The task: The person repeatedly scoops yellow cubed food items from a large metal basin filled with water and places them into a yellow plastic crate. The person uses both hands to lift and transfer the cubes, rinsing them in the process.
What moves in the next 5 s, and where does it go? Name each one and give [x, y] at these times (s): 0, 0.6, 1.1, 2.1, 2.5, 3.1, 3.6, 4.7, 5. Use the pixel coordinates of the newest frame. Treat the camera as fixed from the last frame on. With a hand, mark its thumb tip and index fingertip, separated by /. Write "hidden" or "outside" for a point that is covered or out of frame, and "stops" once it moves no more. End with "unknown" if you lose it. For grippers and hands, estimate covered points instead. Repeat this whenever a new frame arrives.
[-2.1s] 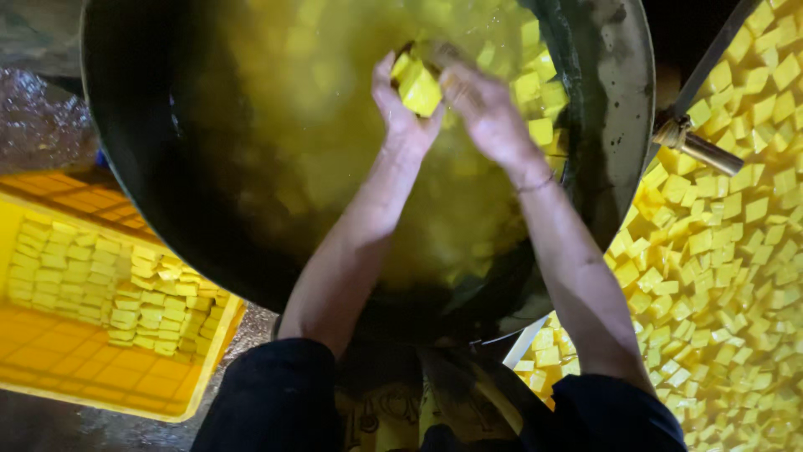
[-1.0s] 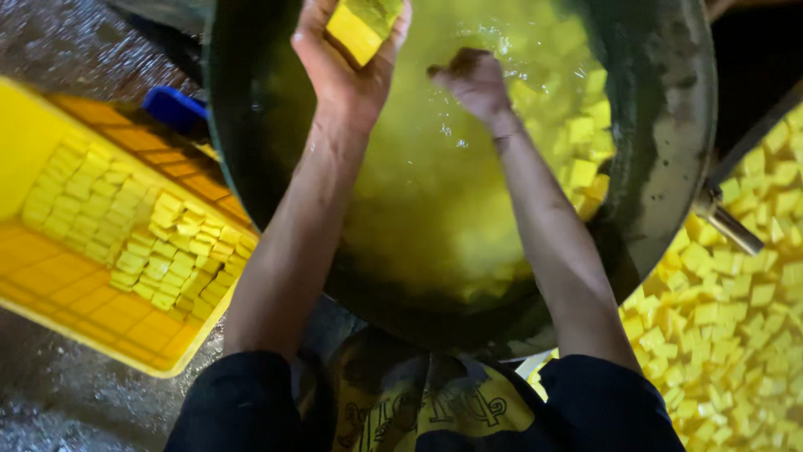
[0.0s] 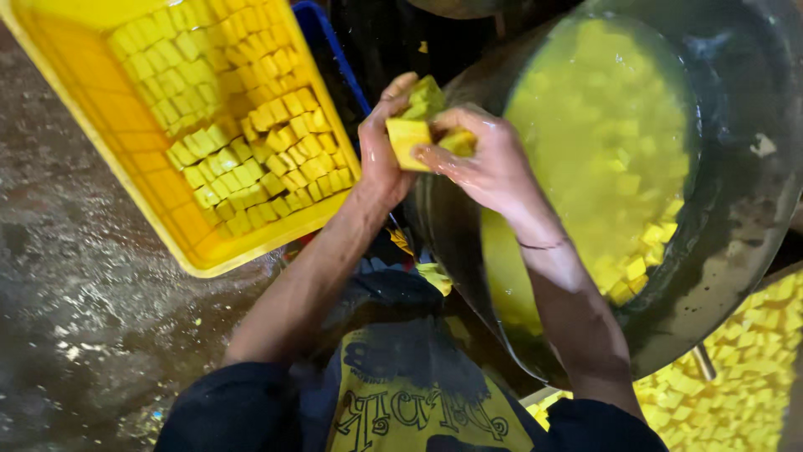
stack of yellow tofu cubes: [419, 128] [312, 127] [244, 95] hidden hidden hidden hidden hidden hidden
stack of yellow tofu cubes: hidden hidden hidden hidden [519, 178] [571, 167] [599, 170] [609, 103] [586, 72]
left hand: [401, 103]/[413, 75] [272, 100]/[315, 92] [252, 129]/[223, 89] [523, 171]/[552, 168] [509, 166]/[525, 166] [567, 180]/[580, 168] [609, 139]/[615, 146] [596, 73]/[618, 74] [576, 31]/[603, 31]
right hand: [422, 157]/[435, 131] [283, 121]/[279, 110] [214, 90]/[238, 46] [568, 219]/[585, 211] [570, 215]/[590, 205] [631, 148]/[636, 140] [600, 182]/[621, 177] [578, 229]/[575, 201] [572, 205]/[578, 186]

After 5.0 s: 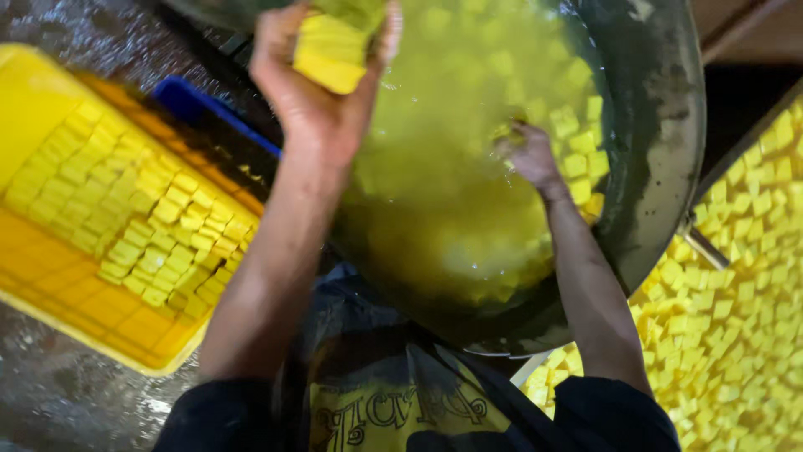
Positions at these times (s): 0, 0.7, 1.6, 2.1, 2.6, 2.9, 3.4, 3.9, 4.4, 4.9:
stack of yellow tofu cubes: [336, 41] [205, 191] [116, 257] hidden hidden hidden hidden hidden hidden hidden
stack of yellow tofu cubes: hidden hidden hidden hidden hidden hidden [533, 169] [509, 149] [505, 163] [517, 163]
left hand: [293, 10]/outside [198, 177]/[211, 151] [162, 238]/[137, 238] [119, 201]/[51, 210] [481, 250]/[492, 232] [459, 256]/[470, 244] [530, 171]/[537, 152] [525, 158]/[528, 142] [502, 136]/[519, 147] [505, 128]/[529, 126]
right hand: [488, 148]/[486, 126] [182, 222]/[158, 171] [58, 266]/[77, 222] [122, 271]/[123, 236] [508, 243]/[525, 228] [512, 250]/[509, 247] [560, 128]/[575, 134] [558, 147]/[559, 136] [537, 163]/[542, 148] [516, 163]/[525, 151]

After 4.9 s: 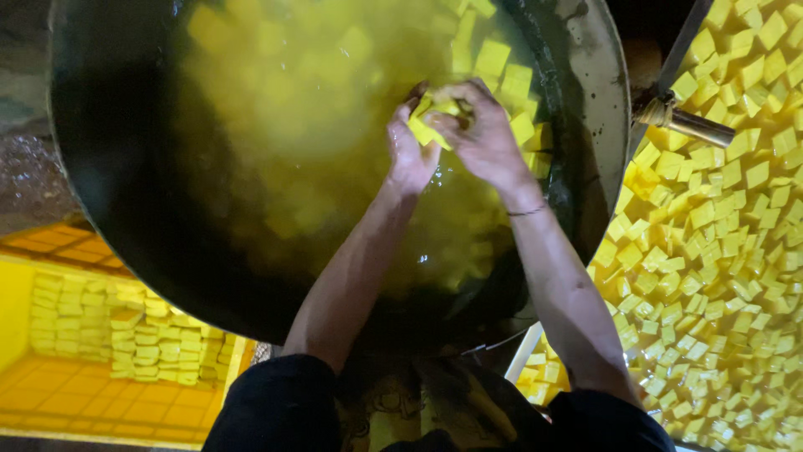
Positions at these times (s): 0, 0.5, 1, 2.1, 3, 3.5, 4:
stack of yellow tofu cubes: [433, 121] [316, 60] [200, 62] [182, 316] [85, 290] hidden hidden
left hand: [402, 88]/[428, 72] [282, 33]/[296, 15] [145, 72]/[150, 32] [150, 294]/[172, 273] [123, 297]/[95, 285] [142, 233]/[85, 222] [431, 266]/[442, 249]
right hand: [430, 122]/[436, 103] [434, 27]/[454, 19] [356, 36]/[351, 12] [174, 354]/[130, 321] [33, 311]/[47, 280] [218, 397]/[210, 349] [463, 171]/[456, 158]

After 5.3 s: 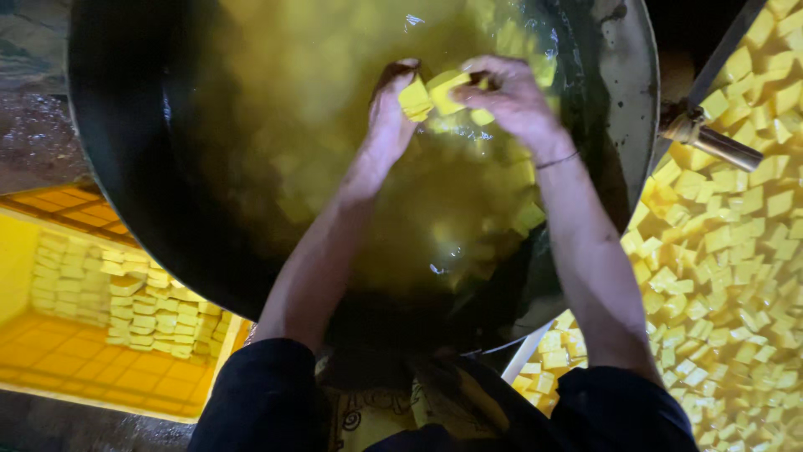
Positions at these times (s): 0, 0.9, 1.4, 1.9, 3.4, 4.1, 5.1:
stack of yellow tofu cubes: [417, 99] [272, 40] [210, 78] [112, 203] [96, 310] hidden hidden
left hand: [410, 60]/[421, 50] [231, 32]/[238, 12] [154, 65]/[165, 54] [61, 223]/[65, 180] [128, 306]/[99, 311] [383, 191]/[387, 162] [378, 93]/[388, 80]
right hand: [458, 93]/[462, 72] [482, 113]/[470, 89] [339, 105]/[339, 100] [229, 220]/[214, 184] [9, 347]/[37, 310] [430, 165]/[432, 131] [394, 33]/[396, 34]

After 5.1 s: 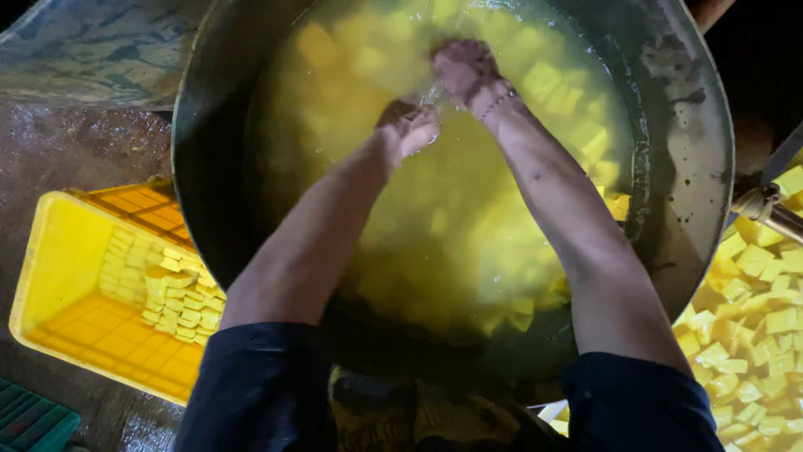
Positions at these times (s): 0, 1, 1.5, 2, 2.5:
stack of yellow tofu cubes: hidden [422, 126] [317, 155] [175, 193] [195, 255]
left hand: [427, 131]/[438, 119] [390, 96]/[417, 77] unknown
right hand: [449, 76]/[451, 76] [467, 136]/[453, 115] [428, 194]/[428, 180] [349, 184]/[344, 166] [181, 295]/[161, 264]

